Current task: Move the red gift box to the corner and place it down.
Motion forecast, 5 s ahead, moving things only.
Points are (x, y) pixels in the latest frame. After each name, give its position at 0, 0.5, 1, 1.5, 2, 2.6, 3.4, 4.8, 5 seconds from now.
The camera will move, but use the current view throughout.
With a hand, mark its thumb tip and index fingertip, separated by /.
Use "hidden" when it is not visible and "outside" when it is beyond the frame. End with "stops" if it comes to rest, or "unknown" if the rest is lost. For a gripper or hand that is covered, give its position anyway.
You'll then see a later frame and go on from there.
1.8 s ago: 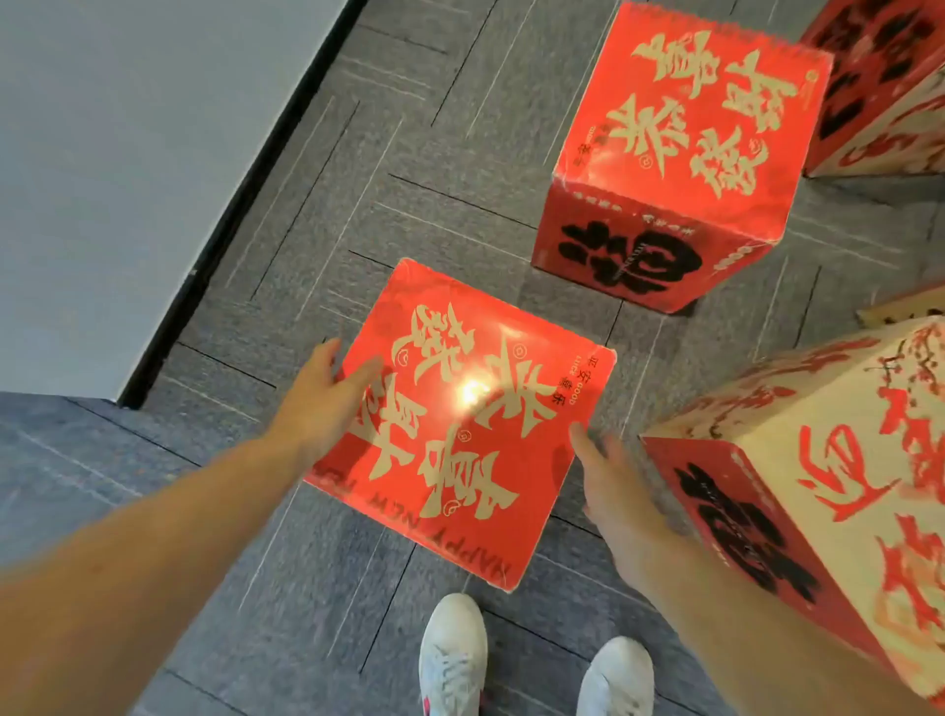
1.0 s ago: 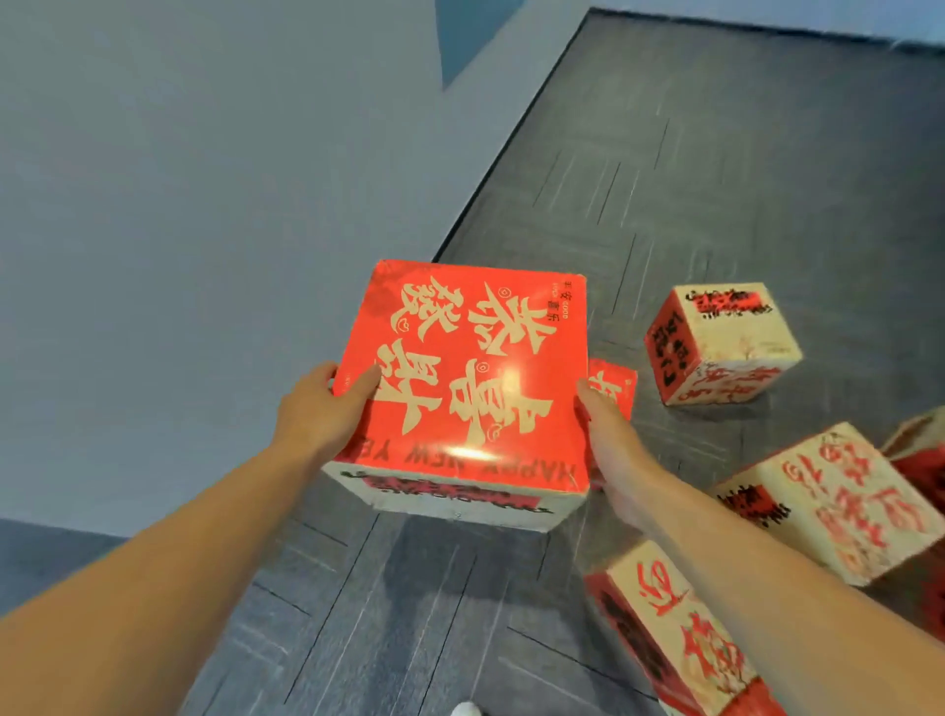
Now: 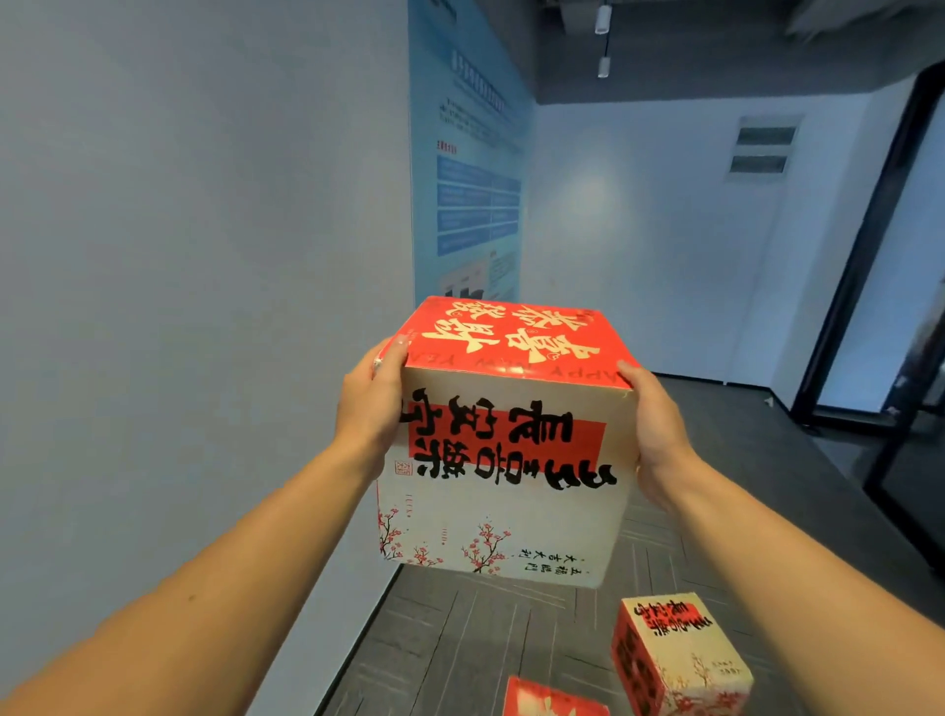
red gift box: (506, 440) (487, 338) (464, 295) (510, 270) (520, 260) (554, 253) (570, 252) (562, 295) (561, 307)
left hand: (397, 337)/(414, 337) (416, 283)/(429, 288) (430, 261)/(439, 267) (483, 252)/(488, 254) (500, 248)/(503, 249) (535, 245)/(538, 245) (554, 249)/(556, 247) (549, 289)/(549, 288) (549, 301)/(549, 301)
right hand: (615, 362)/(596, 366) (558, 295)/(548, 302) (523, 279)/(519, 283) (552, 262)/(546, 264) (555, 256)/(550, 257) (580, 252)/(576, 252) (590, 252)/(587, 250) (576, 294)/(575, 291) (575, 304)/(574, 302)

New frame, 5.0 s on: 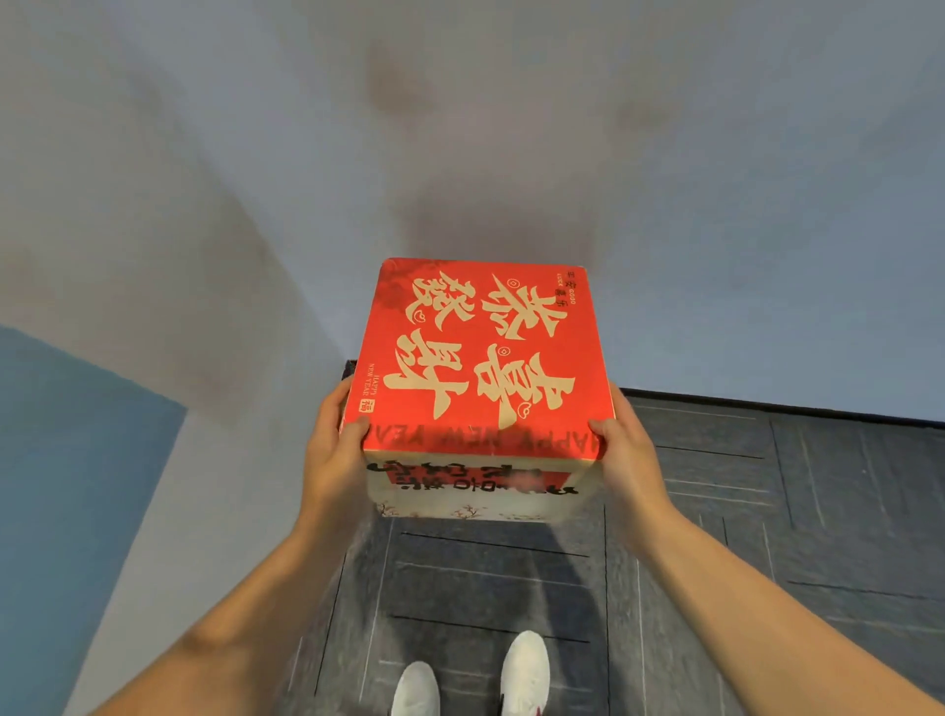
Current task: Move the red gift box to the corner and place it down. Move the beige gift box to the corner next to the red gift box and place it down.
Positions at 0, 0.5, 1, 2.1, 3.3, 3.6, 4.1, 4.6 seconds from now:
red gift box: (480, 384) (468, 413) (470, 426) (456, 407) (557, 415) (557, 415) (557, 415) hidden
left hand: (365, 413)/(367, 388) (403, 443)/(402, 422) (413, 455)/(414, 435) (399, 427)/(401, 415) unknown
right hand: (596, 421)/(581, 378) (531, 437)/(533, 416) (530, 452)/(530, 435) (515, 428)/(507, 415) unknown

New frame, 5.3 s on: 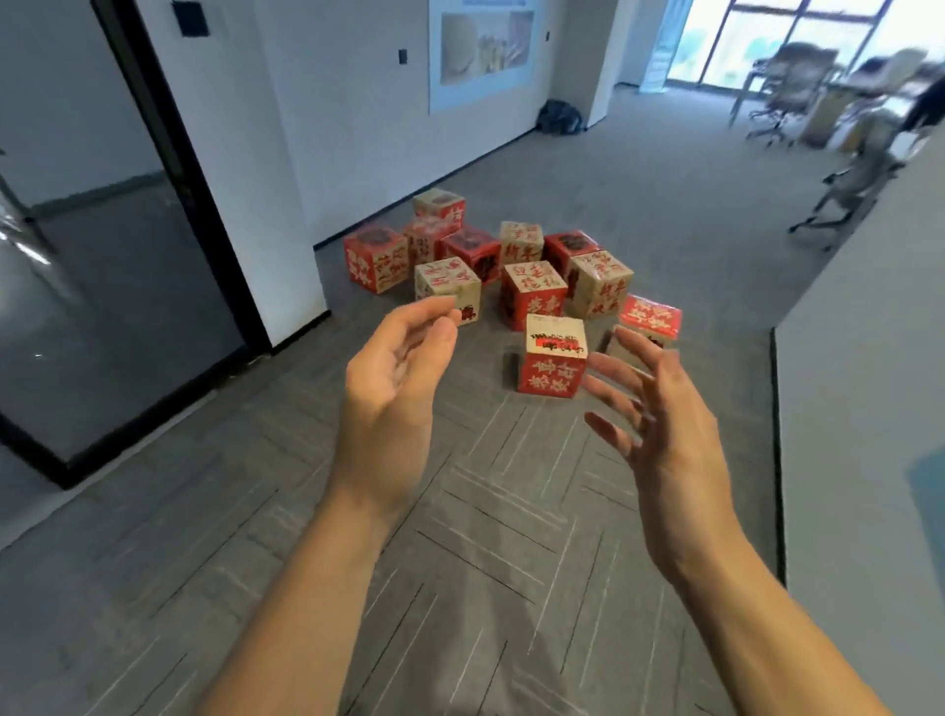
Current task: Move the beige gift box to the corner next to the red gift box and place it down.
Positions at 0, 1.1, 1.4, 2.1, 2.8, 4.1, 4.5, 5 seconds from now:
beige gift box: (554, 356) (554, 356) (554, 356) (554, 356) (558, 349) (553, 251) (546, 129) (529, 35)
left hand: (441, 325)/(458, 306) (601, 163)/(597, 169) (585, 165)/(584, 169) (535, 296)/(531, 298) (529, 337)/(527, 338) (528, 229)/(530, 233) (521, 99)/(523, 114) (505, 7)/(508, 15)
right hand: (672, 348)/(615, 325) (686, 155)/(676, 160) (656, 147)/(648, 159) (565, 268)/(563, 270) (544, 321)/(545, 317) (571, 246)/(574, 229) (583, 120)/(590, 101) (555, 11)/(541, 4)

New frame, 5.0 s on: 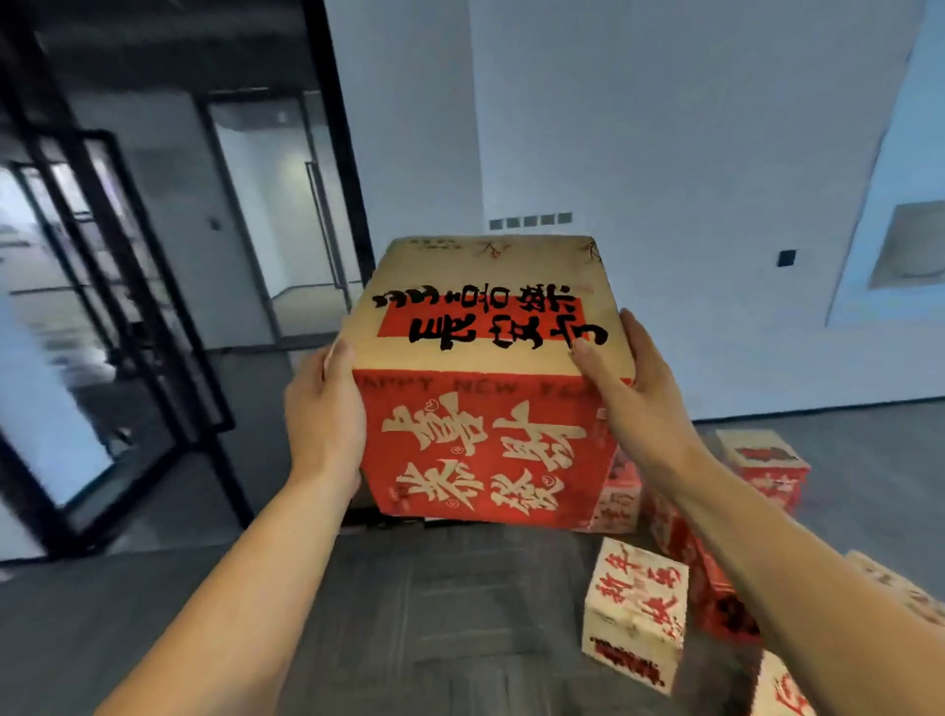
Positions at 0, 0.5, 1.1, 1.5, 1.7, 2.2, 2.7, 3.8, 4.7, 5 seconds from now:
beige gift box: (487, 379) outside hidden hidden hidden hidden hidden outside outside outside
left hand: (339, 341)/(365, 352) outside unknown
right hand: (584, 339)/(626, 302) outside unknown

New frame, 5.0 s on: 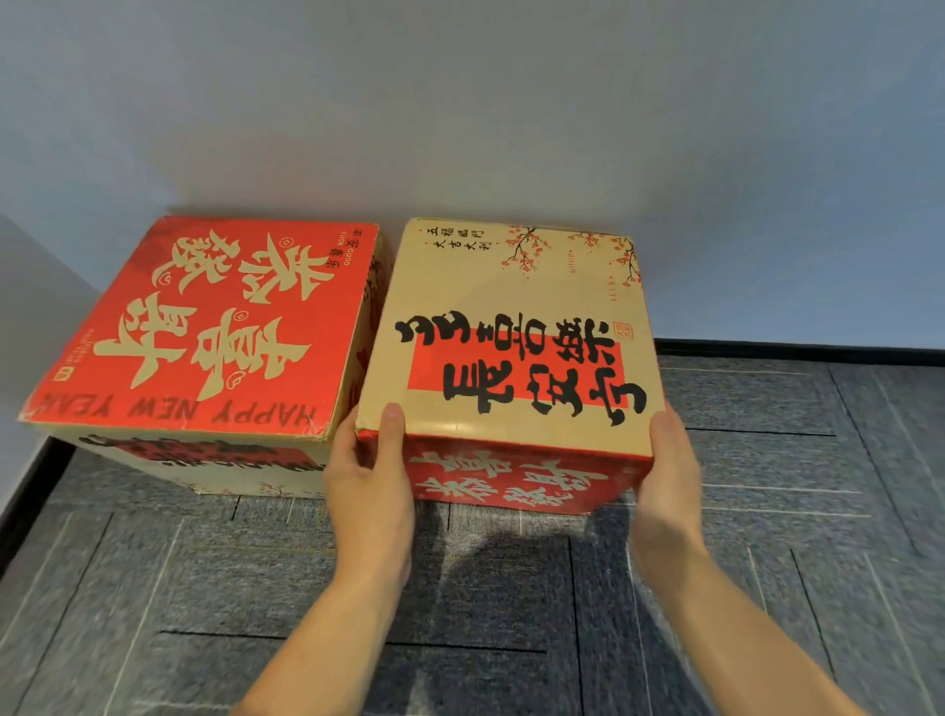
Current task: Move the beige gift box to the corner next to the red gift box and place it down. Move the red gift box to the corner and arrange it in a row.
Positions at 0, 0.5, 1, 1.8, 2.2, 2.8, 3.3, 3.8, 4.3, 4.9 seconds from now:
beige gift box: (514, 362) (490, 363) (490, 354) hidden hidden hidden hidden hidden hidden hidden
left hand: (391, 405)/(388, 396) (348, 409)/(324, 424) (348, 403)/(344, 423) unknown
right hand: (662, 414)/(632, 392) (634, 421)/(599, 399) (641, 405)/(628, 408) unknown

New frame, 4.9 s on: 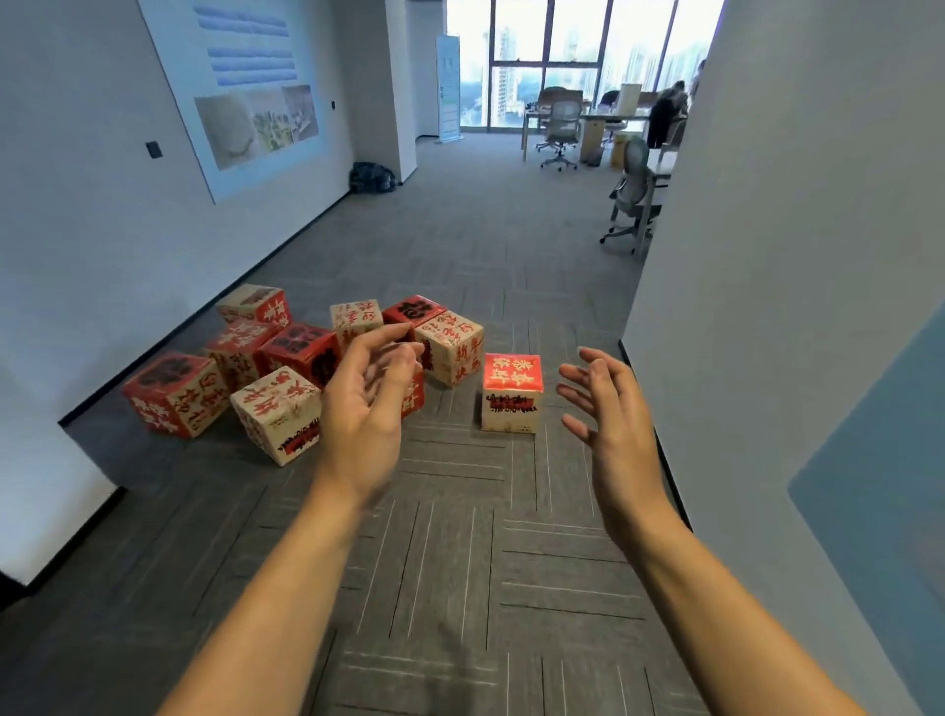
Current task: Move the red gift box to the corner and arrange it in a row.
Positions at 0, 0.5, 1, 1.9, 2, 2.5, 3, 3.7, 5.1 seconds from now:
red gift box: (511, 393) (511, 393) (511, 393) (511, 393) (511, 393) (511, 393) (511, 393) (513, 390) (447, 228)
left hand: (405, 343)/(409, 326) (471, 234)/(473, 228) (510, 196)/(512, 194) (483, 206)/(480, 206) (476, 211)/(473, 209) (480, 269)/(477, 271) (481, 333)/(479, 335) (490, 372)/(482, 382) (449, 218)/(446, 220)
right hand: (599, 364)/(577, 345) (578, 221)/(569, 229) (583, 184)/(580, 191) (517, 174)/(509, 183) (504, 181)/(497, 190) (494, 256)/(489, 261) (500, 324)/(497, 328) (493, 357)/(481, 357) (449, 199)/(450, 209)

